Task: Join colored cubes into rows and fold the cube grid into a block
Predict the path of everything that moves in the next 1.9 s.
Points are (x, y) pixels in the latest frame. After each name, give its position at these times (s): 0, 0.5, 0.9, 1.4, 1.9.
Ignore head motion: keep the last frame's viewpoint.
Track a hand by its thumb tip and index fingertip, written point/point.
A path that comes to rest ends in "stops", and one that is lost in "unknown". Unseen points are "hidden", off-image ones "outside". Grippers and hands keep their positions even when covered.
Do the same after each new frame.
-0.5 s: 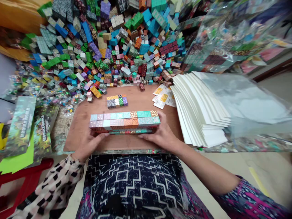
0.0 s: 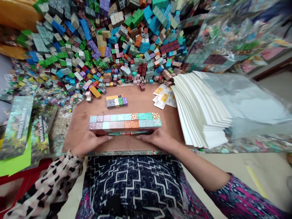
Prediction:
left hand: (113, 136)/(112, 126) (111, 137)/(108, 121) (96, 128)/(97, 116) (85, 129)/(89, 111) (78, 129)/(83, 125)

